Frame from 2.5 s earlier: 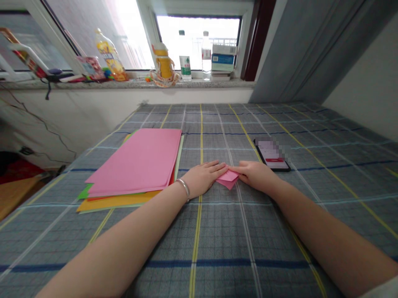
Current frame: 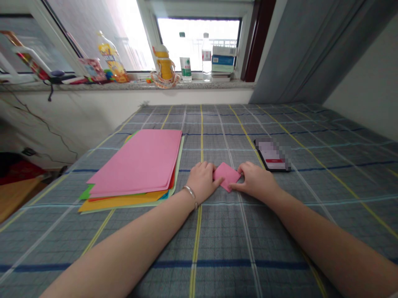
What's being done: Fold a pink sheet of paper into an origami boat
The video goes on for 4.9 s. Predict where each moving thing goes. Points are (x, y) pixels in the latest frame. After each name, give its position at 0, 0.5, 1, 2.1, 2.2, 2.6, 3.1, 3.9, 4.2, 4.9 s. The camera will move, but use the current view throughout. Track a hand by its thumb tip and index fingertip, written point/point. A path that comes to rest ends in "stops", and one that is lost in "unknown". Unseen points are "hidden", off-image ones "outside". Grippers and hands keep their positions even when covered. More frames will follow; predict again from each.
folded pink origami paper: (227, 176) (228, 167) (227, 162) (222, 167) (224, 166) (230, 165) (229, 169) (222, 162) (227, 168) (228, 169)
left hand: (223, 178)/(215, 173) (228, 176)/(228, 172) (228, 174)/(228, 174) (214, 157)/(216, 167) (213, 156)/(215, 161) (219, 163)/(221, 163) (225, 171)/(226, 173) (215, 161)/(217, 162) (227, 171)/(226, 171) (228, 173)/(229, 174)
right hand: (228, 185)/(240, 177) (228, 169)/(227, 164) (228, 170)/(231, 175) (225, 177)/(229, 180) (226, 175)/(227, 177) (228, 169)/(227, 166) (231, 171)/(230, 173) (241, 164)/(239, 162) (233, 171)/(229, 171) (233, 173)/(231, 174)

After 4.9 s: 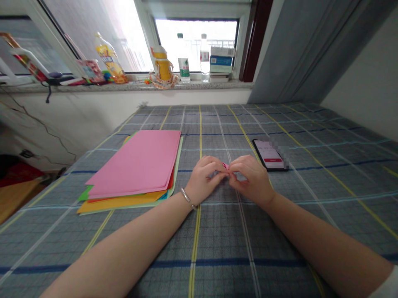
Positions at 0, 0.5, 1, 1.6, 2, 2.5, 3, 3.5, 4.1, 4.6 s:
left hand: (227, 173)/(227, 174) (223, 166)/(223, 169) (219, 162)/(220, 161) (216, 164)/(220, 159) (210, 164)/(214, 160) (209, 164)/(207, 162) (208, 164)/(205, 163) (205, 162)/(202, 167) (220, 173)/(222, 167) (222, 174)/(225, 168)
right hand: (232, 173)/(229, 173) (236, 170)/(233, 171) (236, 167)/(231, 164) (239, 164)/(233, 161) (237, 165)/(233, 163) (233, 171)/(236, 166) (241, 165)/(242, 165) (244, 162)/(245, 165) (237, 169)/(231, 159) (233, 172)/(234, 174)

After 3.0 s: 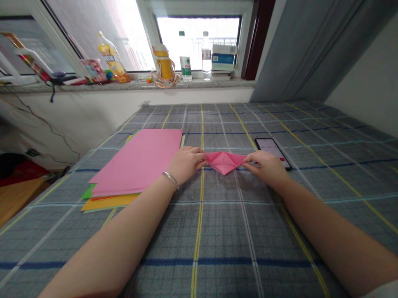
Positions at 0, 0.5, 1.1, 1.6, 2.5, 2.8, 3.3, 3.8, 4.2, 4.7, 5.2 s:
folded pink origami paper: (225, 162) (225, 165) (234, 167) (234, 173) (231, 174) (231, 168) (229, 169) (227, 171) stops
left hand: (210, 163)/(207, 162) (207, 160)/(204, 165) (222, 172)/(224, 166) (224, 173)/(228, 167) (222, 173)/(220, 171) (219, 168)/(215, 170) (213, 161)/(206, 169) (210, 164)/(202, 168) (209, 167)/(203, 166) (212, 164)/(209, 166) (219, 169)/(218, 164)
right hand: (244, 164)/(244, 164) (246, 161)/(247, 164) (239, 168)/(233, 157) (235, 170)/(236, 173) (235, 171)/(238, 171) (243, 168)/(245, 165) (243, 163)/(245, 167) (240, 165)/(242, 170) (238, 166)/(242, 167) (236, 167)/(238, 170) (232, 168)/(236, 168)

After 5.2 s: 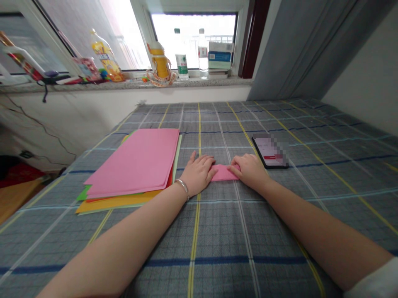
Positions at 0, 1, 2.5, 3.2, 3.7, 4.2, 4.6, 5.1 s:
folded pink origami paper: (223, 173) (223, 173) (227, 165) (225, 160) (236, 156) (240, 157) stops
left hand: (216, 168)/(215, 163) (218, 178)/(218, 161) (228, 176)/(231, 166) (222, 167)/(222, 159) (231, 165)/(232, 155) (231, 167)/(238, 154) (231, 168)/(237, 158) (229, 165)/(233, 160)
right hand: (228, 167)/(233, 167) (230, 177)/(237, 167) (231, 166)/(223, 164) (226, 174)/(223, 162) (232, 163)/(226, 155) (229, 166)/(225, 161) (228, 168)/(228, 164) (230, 167)/(228, 163)

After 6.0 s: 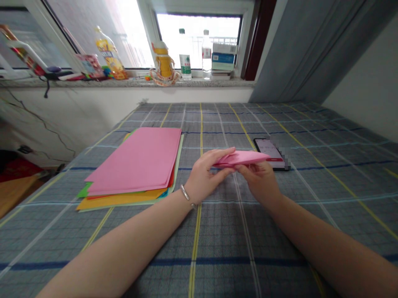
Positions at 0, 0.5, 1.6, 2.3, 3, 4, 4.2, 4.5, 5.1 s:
folded pink origami paper: (239, 158) (228, 158) (223, 170) (221, 171) (221, 169) (235, 176) (237, 165) (231, 150) (229, 158)
left hand: (234, 170)/(236, 155) (212, 164)/(223, 151) (221, 170)/(220, 160) (211, 173)/(209, 161) (200, 165)/(197, 169) (219, 177)/(217, 176) (218, 168)/(214, 168) (223, 166)/(222, 160) (224, 166)/(227, 165)
right hand: (235, 165)/(234, 160) (239, 158)/(239, 152) (225, 173)/(221, 160) (234, 172)/(229, 160) (244, 165)/(242, 168) (236, 175)/(229, 162) (233, 173)/(231, 158) (237, 162)/(236, 161) (238, 166)/(225, 164)

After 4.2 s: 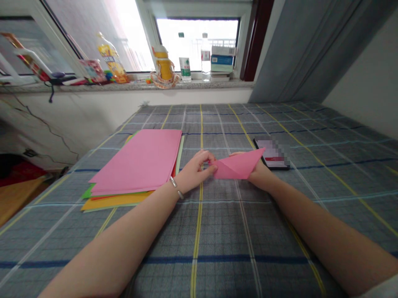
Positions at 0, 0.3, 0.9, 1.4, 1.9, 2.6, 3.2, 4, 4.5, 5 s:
folded pink origami paper: (237, 165) (230, 151) (228, 158) (229, 160) (231, 160) (226, 158) (225, 169) (226, 166) (240, 143) (250, 134)
left hand: (218, 168)/(214, 168) (222, 166)/(221, 160) (223, 166)/(227, 165) (224, 167)/(227, 162) (226, 169)/(229, 162) (209, 152)/(214, 142) (213, 174)/(220, 169) (204, 164)/(207, 164) (206, 165)/(211, 152) (210, 173)/(214, 166)
right hand: (233, 173)/(230, 158) (237, 162)/(236, 160) (237, 166)/(225, 164) (238, 168)/(227, 167) (239, 169)/(228, 167) (233, 170)/(229, 170) (243, 175)/(241, 161) (247, 171)/(248, 171) (251, 156)/(253, 156) (256, 141)/(259, 141)

